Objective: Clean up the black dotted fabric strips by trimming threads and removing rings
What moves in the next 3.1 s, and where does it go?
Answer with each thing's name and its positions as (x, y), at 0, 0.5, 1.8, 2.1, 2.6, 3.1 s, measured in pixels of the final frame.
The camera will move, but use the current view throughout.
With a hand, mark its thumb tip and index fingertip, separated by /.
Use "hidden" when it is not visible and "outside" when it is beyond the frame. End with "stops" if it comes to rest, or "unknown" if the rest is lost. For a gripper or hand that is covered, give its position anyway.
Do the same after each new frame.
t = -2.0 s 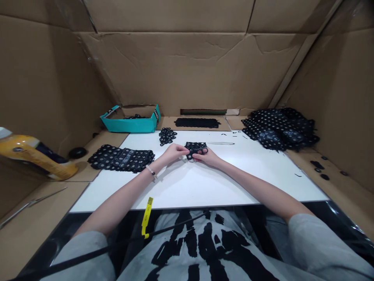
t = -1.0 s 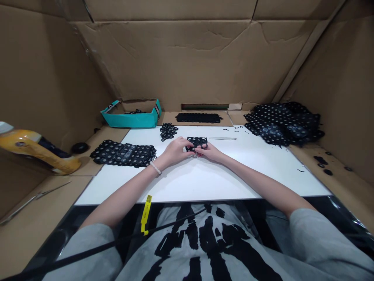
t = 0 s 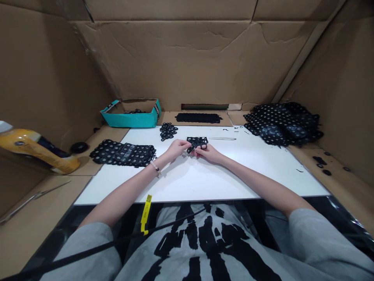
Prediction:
black open-mesh strip: (197, 144) (196, 145) (197, 143) (196, 144) (205, 144) (224, 127)
small black ring: (190, 149) (164, 135) hidden hidden hidden hidden
small black ring: hidden hidden (192, 149) (183, 138) (165, 135) (164, 131)
left hand: (192, 144)/(191, 150) (164, 135)/(164, 134) (193, 148)/(192, 153) (181, 133)/(184, 139) (166, 135)/(167, 133) (165, 133)/(165, 129)
right hand: (194, 149)/(196, 156) (194, 153)/(200, 158) (194, 149)/(196, 151) (193, 151)/(197, 152) (213, 152)/(216, 154) (235, 94)/(232, 103)

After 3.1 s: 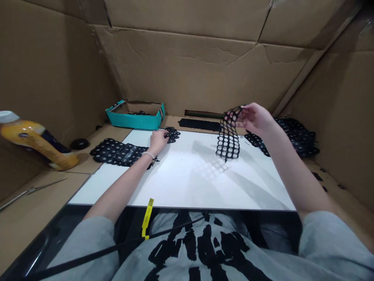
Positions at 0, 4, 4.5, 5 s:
black dotted fabric strip: (124, 154) (131, 154) (132, 153) (170, 155)
right hand: (241, 106)/(238, 114) (137, 154)/(143, 148) (141, 153)/(137, 149) (187, 149)/(187, 146)

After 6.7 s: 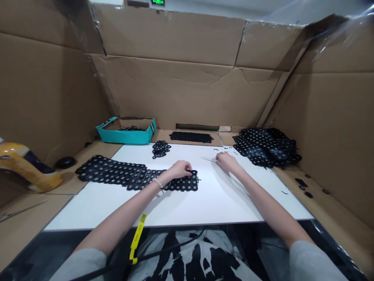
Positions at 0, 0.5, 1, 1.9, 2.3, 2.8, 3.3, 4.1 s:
left hand: (191, 174)/(191, 171) (194, 165)/(192, 165) (194, 165)/(194, 165) (195, 165)/(194, 166) (195, 167)/(195, 168) (195, 170)/(191, 167) (196, 170)/(192, 170) (193, 166)/(190, 165)
right hand: (218, 161)/(217, 160) (200, 162)/(200, 157) (199, 163)/(199, 162) (199, 163)/(199, 163) (198, 164)/(197, 165) (199, 165)/(200, 165) stops

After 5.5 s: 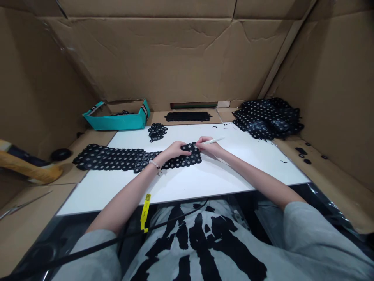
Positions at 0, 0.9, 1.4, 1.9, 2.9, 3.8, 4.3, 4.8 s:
black dotted fabric strip: (169, 159) (168, 159) (173, 159) (174, 159) (173, 160) (173, 160) (177, 158) (178, 159)
slim white trimming tool: (210, 141) (206, 146) (210, 141) (208, 143) (207, 145) (204, 147) (212, 140) (208, 144)
left hand: (192, 154)/(187, 154) (192, 153)/(187, 155) (190, 149)/(188, 149) (192, 149)/(190, 150) (191, 154)/(190, 149) (191, 152)/(190, 144) (188, 148)/(187, 149) (191, 150)/(189, 151)

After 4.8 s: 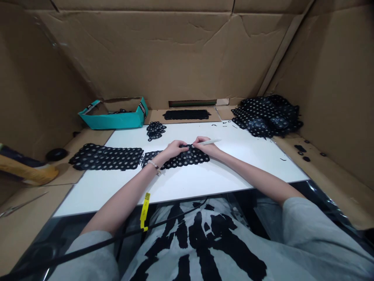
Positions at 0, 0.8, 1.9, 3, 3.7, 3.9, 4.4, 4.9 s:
black dotted fabric strip: (177, 158) (177, 159) (173, 160) (180, 160) (183, 159) stops
left hand: (190, 148)/(188, 149) (190, 153)/(189, 145) (189, 153)/(189, 145) (189, 150)/(187, 152) (188, 156)/(190, 147) (188, 156)/(191, 148) (190, 152)/(189, 150) (189, 150)/(186, 152)

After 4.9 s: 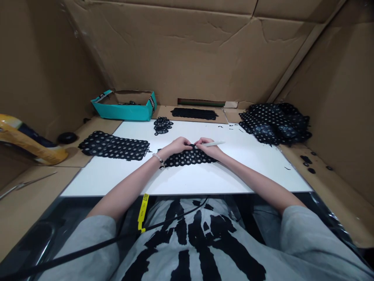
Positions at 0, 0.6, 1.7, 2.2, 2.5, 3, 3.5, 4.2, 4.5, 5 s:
black dotted fabric strip: (188, 157) (186, 157) (193, 157) (193, 157) (192, 156) (193, 157) (192, 156) (198, 156) stops
left hand: (194, 148)/(191, 150) (194, 150)/(191, 151) (193, 149)/(191, 149) (194, 149)/(191, 149) (194, 149)/(191, 151) (194, 154)/(195, 144) (194, 153)/(198, 144) (194, 150)/(192, 149) stops

